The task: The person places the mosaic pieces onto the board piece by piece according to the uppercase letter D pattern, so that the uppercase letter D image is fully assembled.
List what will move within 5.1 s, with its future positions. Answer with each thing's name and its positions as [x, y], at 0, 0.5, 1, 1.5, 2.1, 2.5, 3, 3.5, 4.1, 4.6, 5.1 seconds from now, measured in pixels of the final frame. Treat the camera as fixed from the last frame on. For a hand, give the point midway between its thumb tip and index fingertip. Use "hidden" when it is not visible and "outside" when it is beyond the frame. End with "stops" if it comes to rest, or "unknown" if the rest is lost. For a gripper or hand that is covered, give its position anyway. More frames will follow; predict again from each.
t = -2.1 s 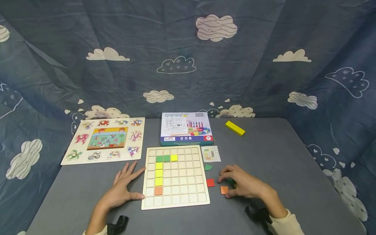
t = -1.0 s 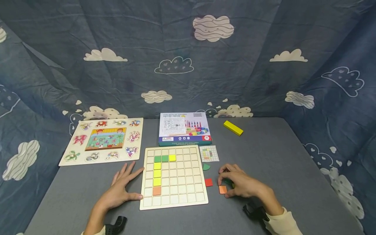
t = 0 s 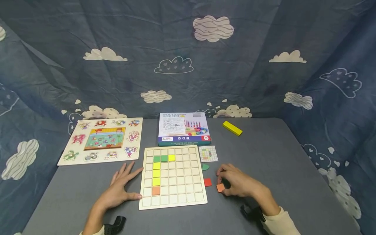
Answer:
orange square tile: [220, 187] [213, 184] [200, 178] [186, 178] [169, 184] [166, 187] stops
right hand: [226, 188] [218, 183] [203, 179] [190, 179] [173, 184] [171, 187] [170, 189] [170, 189] [172, 190] [189, 187] [219, 186]

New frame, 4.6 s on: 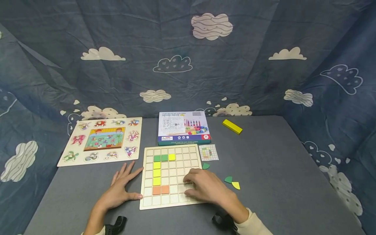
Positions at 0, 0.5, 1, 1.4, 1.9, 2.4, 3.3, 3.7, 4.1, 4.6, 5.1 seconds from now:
yellow quarter-circle tile: [236, 185] [236, 185] [236, 185] [236, 185] [236, 186] [237, 183] [214, 174] [199, 181] [188, 182] [183, 178] [177, 173]
right hand: [190, 187] [219, 185] [238, 184] [241, 187] [241, 187] [241, 184] [215, 174] [203, 179] [192, 180] [184, 181] [180, 174]

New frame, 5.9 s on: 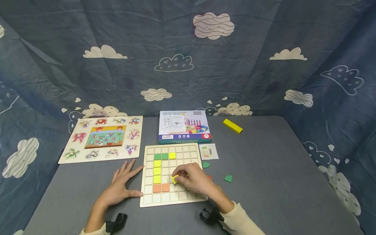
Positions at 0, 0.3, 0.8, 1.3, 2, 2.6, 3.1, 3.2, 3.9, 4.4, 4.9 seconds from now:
yellow quarter-circle tile: [175, 180] [175, 179] [173, 186] stops
right hand: [180, 176] [181, 179] [181, 182] [177, 184] [178, 186] [178, 186] [178, 186] [177, 186] [177, 186] [178, 185] [185, 177]

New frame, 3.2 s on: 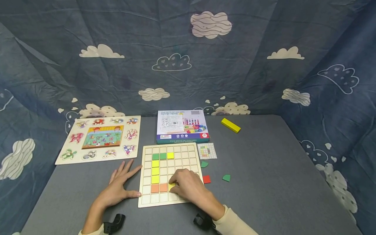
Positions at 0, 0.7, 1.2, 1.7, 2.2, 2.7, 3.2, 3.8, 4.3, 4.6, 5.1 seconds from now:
green quarter-circle tile: [227, 178] [227, 178] [227, 178] [227, 178] [227, 178] [227, 178] [227, 178] [226, 177] [223, 175] [215, 175] [204, 171]
right hand: [176, 185] [176, 185] [176, 185] [183, 177] [198, 173] [218, 174] [232, 177] [229, 177] [226, 175] [220, 175] [209, 169]

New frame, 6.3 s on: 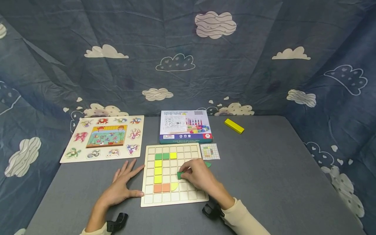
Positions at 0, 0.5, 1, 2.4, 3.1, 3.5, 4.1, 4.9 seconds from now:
right hand: [185, 174] [185, 175] [188, 175] [188, 175] [205, 175] [215, 178] stops

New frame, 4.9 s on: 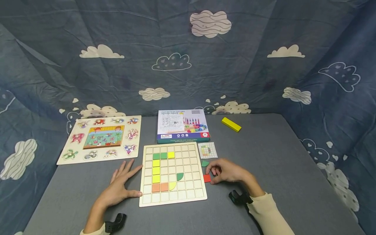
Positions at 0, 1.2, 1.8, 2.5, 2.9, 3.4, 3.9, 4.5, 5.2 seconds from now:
red square tile: [207, 178] [205, 171] [186, 168] [180, 168] stops
right hand: [215, 178] [211, 172] [193, 169] [187, 168] [187, 168] [188, 168] [197, 164] [208, 160] [211, 164]

